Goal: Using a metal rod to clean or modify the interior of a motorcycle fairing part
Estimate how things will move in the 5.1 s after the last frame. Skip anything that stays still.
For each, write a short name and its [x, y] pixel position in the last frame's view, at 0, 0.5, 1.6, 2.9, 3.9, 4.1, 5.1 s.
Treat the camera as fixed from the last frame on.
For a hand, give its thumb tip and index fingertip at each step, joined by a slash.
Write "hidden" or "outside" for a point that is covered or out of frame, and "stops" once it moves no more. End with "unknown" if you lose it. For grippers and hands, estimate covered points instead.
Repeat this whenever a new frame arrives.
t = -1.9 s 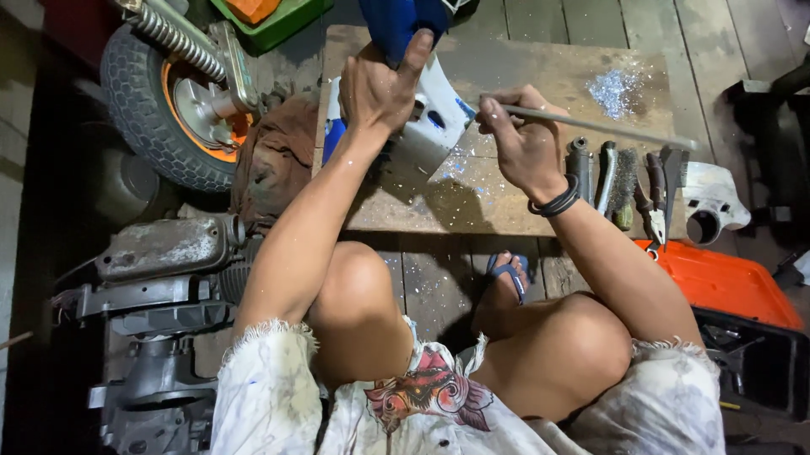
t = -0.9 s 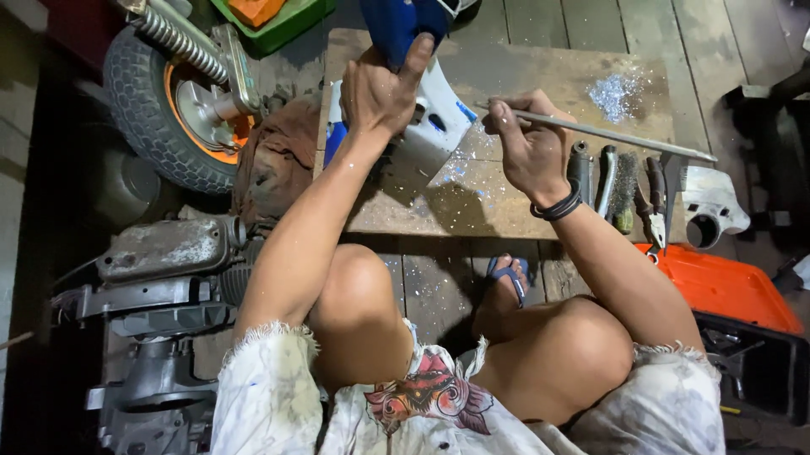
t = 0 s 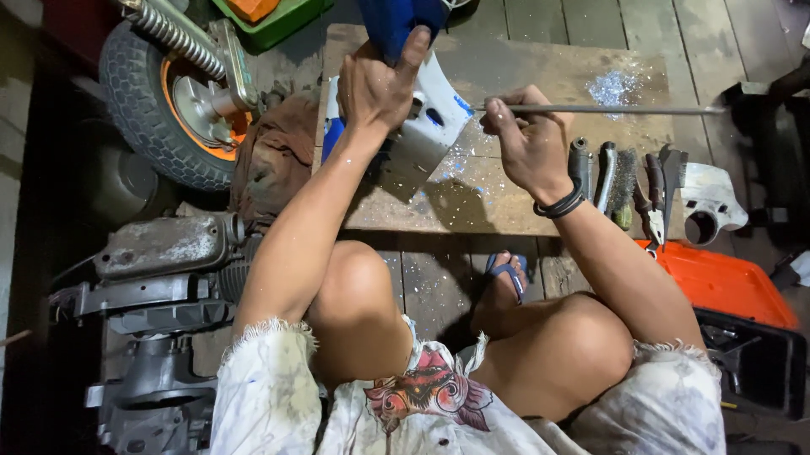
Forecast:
long metal rod: [599, 109] [602, 126] [601, 117] [599, 111] [596, 119] [594, 121] [613, 131]
right hand: [491, 101]/[493, 110] [501, 102]/[500, 108] [499, 103]/[492, 106] [493, 105]/[491, 112] [491, 107]/[491, 116] [493, 107]/[491, 113] [514, 102]/[510, 110]

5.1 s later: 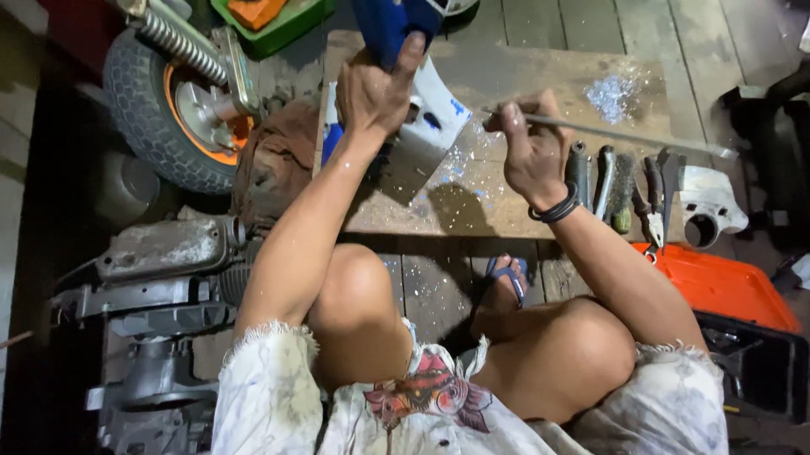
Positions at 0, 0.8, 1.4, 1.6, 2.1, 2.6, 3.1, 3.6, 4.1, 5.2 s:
long metal rod: [609, 133] [599, 90] [581, 99] [601, 98] [596, 85] [597, 91] [602, 95] [600, 98] [606, 104] [609, 116]
blue and white fairing part: [413, 82] [421, 88] [423, 85] [424, 87] [428, 90] [431, 93] [430, 92] [429, 92] [433, 94] [426, 90]
left hand: [413, 44]/[399, 81] [428, 50]/[399, 86] [431, 46]/[399, 90] [430, 49]/[405, 87] [438, 55]/[402, 90] [444, 53]/[414, 93] [444, 57]/[412, 91] [442, 55]/[412, 90] [446, 57]/[412, 95] [435, 52]/[405, 87]
right hand: [510, 105]/[507, 113] [502, 104]/[511, 111] [481, 119]/[487, 126] [504, 103]/[509, 111] [499, 114]/[505, 123] [497, 115]/[504, 124] [506, 109]/[512, 116] [499, 117]/[504, 123] [507, 115]/[512, 120] [506, 114]/[511, 120]

